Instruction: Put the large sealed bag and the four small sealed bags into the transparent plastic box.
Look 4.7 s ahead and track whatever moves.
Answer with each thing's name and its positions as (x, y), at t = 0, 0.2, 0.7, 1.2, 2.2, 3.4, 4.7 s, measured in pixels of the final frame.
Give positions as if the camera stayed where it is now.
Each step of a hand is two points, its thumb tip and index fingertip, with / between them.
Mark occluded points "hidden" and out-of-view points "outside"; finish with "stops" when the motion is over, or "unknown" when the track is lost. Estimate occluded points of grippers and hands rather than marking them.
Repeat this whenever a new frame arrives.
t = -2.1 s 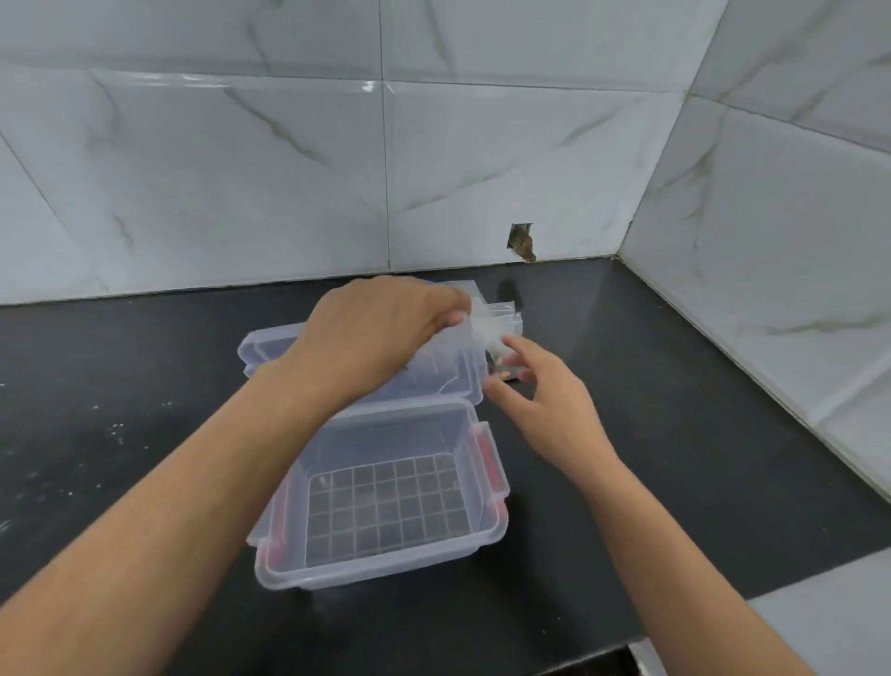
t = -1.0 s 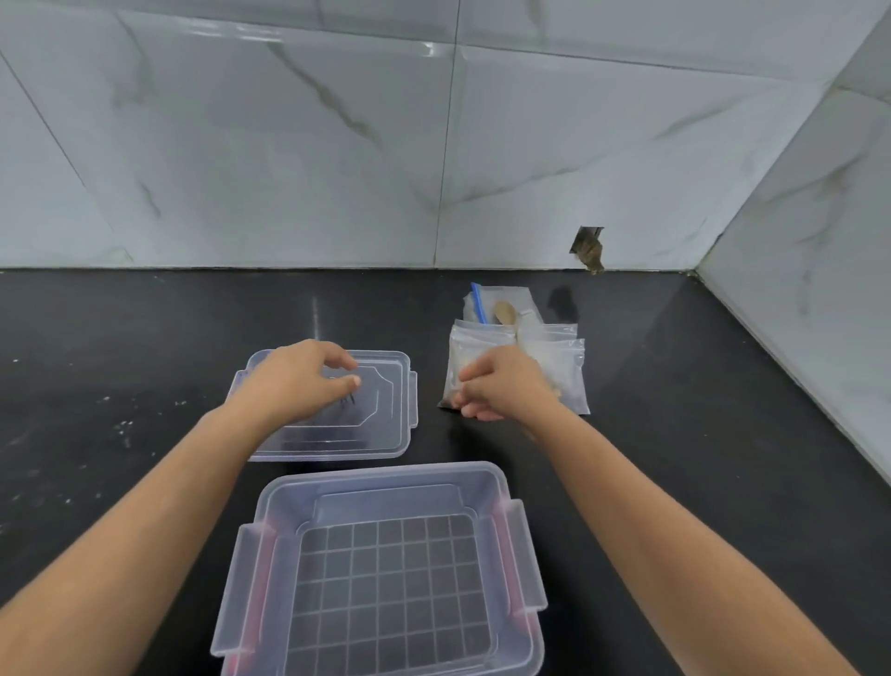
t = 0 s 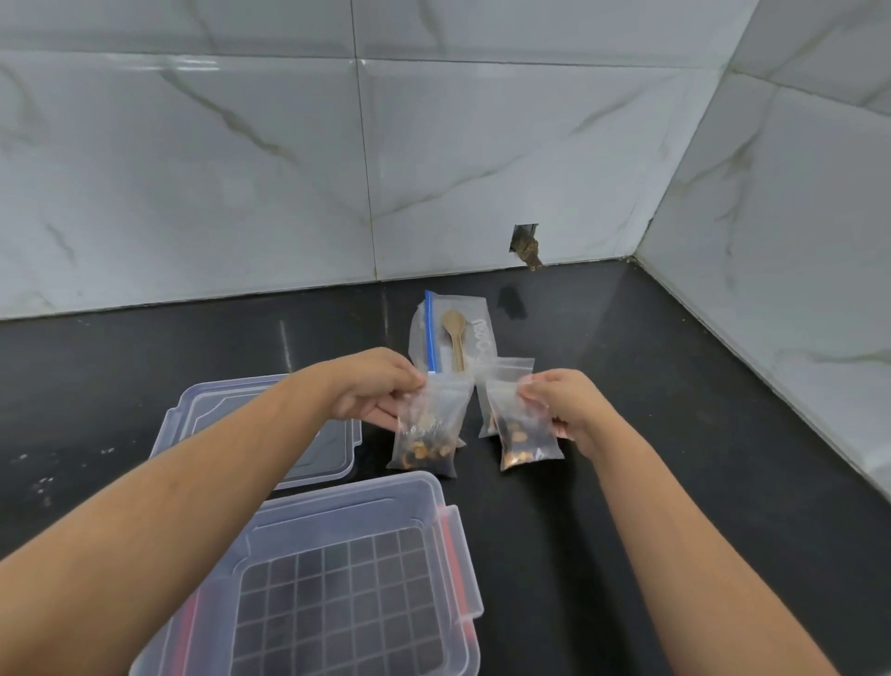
large bag with blue zipper: (454, 333) (454, 333) (454, 333) (462, 333) (365, 396) (325, 616) (332, 618)
pair of small snack bags: (432, 424) (443, 447) (438, 440) (438, 440) (438, 440) (438, 440) (444, 434)
pair of small snack bags: (519, 417) (533, 447) (525, 449) stops
left hand: (424, 384)/(429, 394) (438, 409)/(439, 416) (433, 356)/(429, 349) (434, 368)/(433, 366) (258, 398)/(268, 350) (260, 591)/(284, 558) (453, 415)/(435, 371)
right hand: (524, 394)/(514, 392) (534, 420)/(528, 422) (484, 347)/(489, 351) (498, 332)/(496, 330) (417, 330)/(395, 315) (392, 557)/(374, 527) (522, 451)/(555, 399)

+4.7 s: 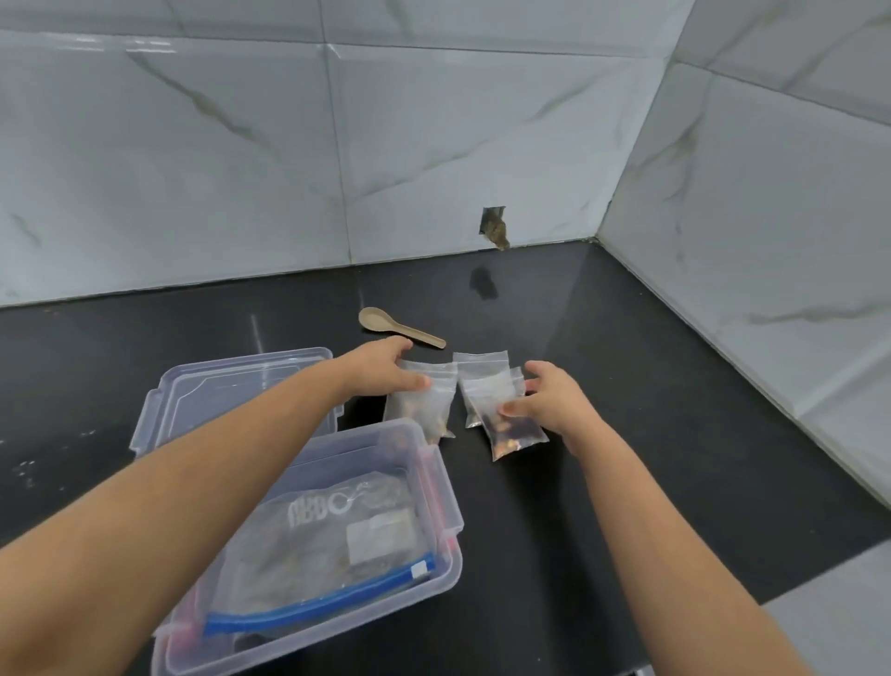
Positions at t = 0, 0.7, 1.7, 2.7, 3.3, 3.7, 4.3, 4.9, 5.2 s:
clear plastic lid: (239, 404) (239, 404) (239, 404) (239, 404) (239, 404) (239, 404) (239, 404) (256, 404) (263, 391)
pair of small snack bags: (423, 399) (412, 396) (287, 531) (297, 535) (319, 529) (323, 535) (308, 537) (312, 547) (312, 547)
pair of small snack bags: (500, 406) (501, 388) (380, 502) (388, 514) (378, 517) (375, 522) (388, 522) (397, 531) (397, 531)
left hand: (431, 381)/(413, 343) (411, 390)/(411, 384) (278, 485)/(269, 502) (264, 475)/(280, 478) (270, 516)/(289, 500) (281, 517)/(316, 479) (307, 462)/(301, 454) (157, 399)/(150, 410) (153, 389)/(165, 388)
right hand: (496, 412)/(526, 366) (498, 370)/(498, 388) (362, 469)/(372, 448) (391, 452)/(362, 451) (390, 502)/(379, 504) (377, 528)/(372, 511) (380, 472)/(360, 474) (348, 379)/(351, 386) (335, 363)/(343, 367)

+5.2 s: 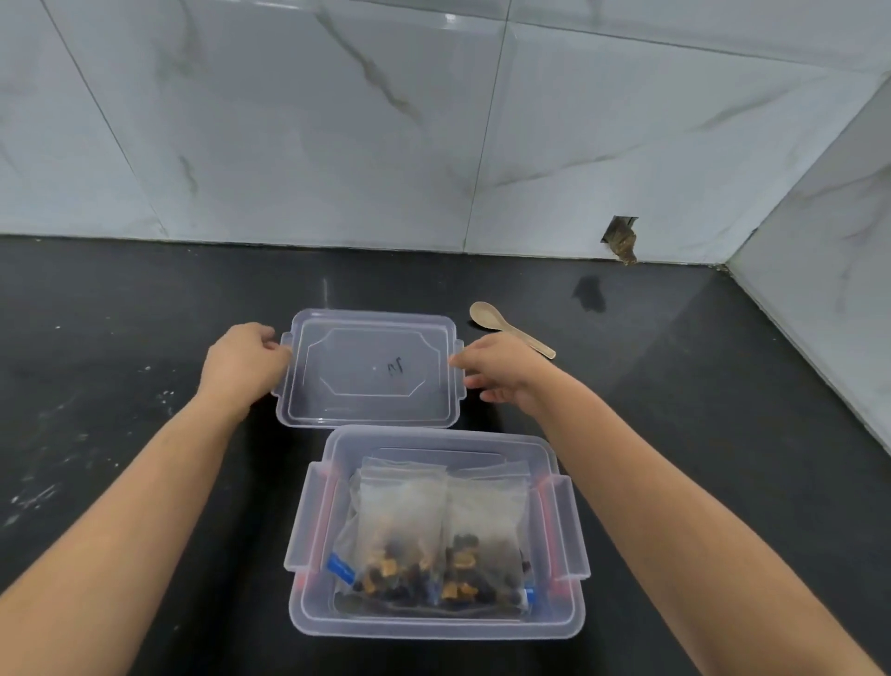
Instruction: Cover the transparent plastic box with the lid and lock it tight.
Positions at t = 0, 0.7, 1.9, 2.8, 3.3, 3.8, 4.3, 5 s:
clear plastic lid: (372, 369) (451, 475) (436, 529) (455, 472) (450, 471) (451, 475) (451, 485) (451, 486)
clear plastic box with red latches: (437, 534) (437, 534) (437, 534) (449, 493) (445, 487) (446, 486) (445, 497) (444, 498)
left hand: (280, 350)/(287, 350) (313, 492)/(306, 457) (303, 508)/(306, 475) (338, 462)/(338, 445) (356, 428)/(363, 428) (359, 431)/(358, 464) (355, 430)/(295, 481) (342, 426)/(298, 471)
right hand: (451, 358)/(453, 361) (605, 510)/(612, 453) (569, 585)/(578, 527) (579, 501)/(549, 496) (565, 425)/(557, 477) (566, 431)/(542, 477) (567, 448)/(593, 496) (581, 477)/(573, 483)

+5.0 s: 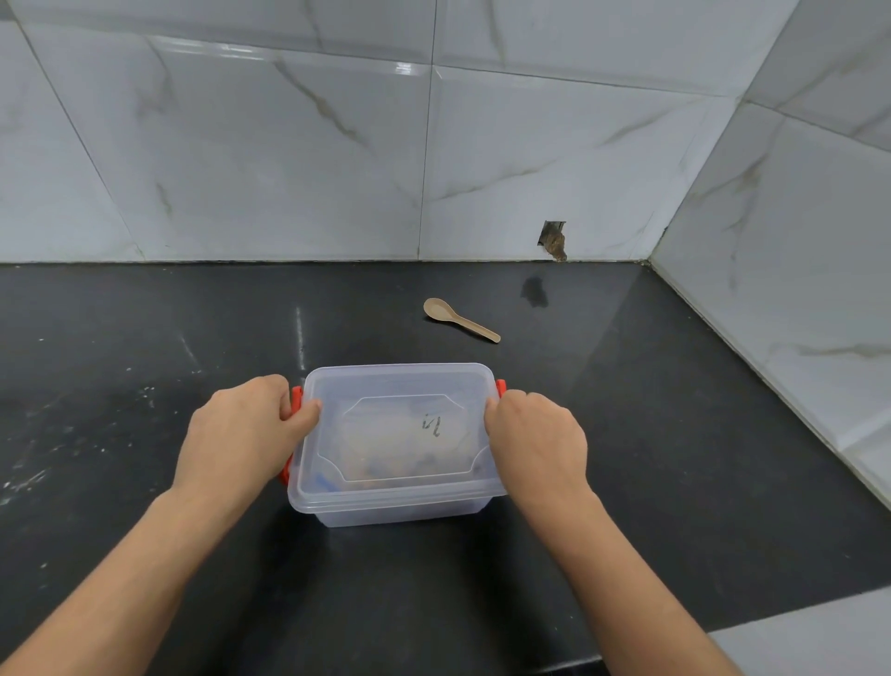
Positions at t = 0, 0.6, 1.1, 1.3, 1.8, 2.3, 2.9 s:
clear plastic lid: (401, 432) (401, 432) (401, 432) (401, 432) (401, 432) (397, 383) (374, 269)
clear plastic box with red latches: (401, 452) (404, 449) (404, 449) (404, 449) (404, 449) (398, 404) (376, 289)
wooden spoon: (459, 319) (459, 319) (469, 328) (473, 323) (413, 425) (407, 378) (387, 254)
left hand: (307, 387)/(270, 422) (320, 373)/(308, 370) (318, 376)/(316, 373) (322, 382)/(318, 370) (397, 513)/(359, 412) (383, 441)/(332, 371) (372, 294)/(339, 236)
right hand: (512, 418)/(505, 423) (483, 339)/(491, 326) (500, 345)/(493, 345) (500, 342)/(492, 340) (482, 432)/(457, 412) (402, 383)/(427, 362) (381, 265)/(400, 240)

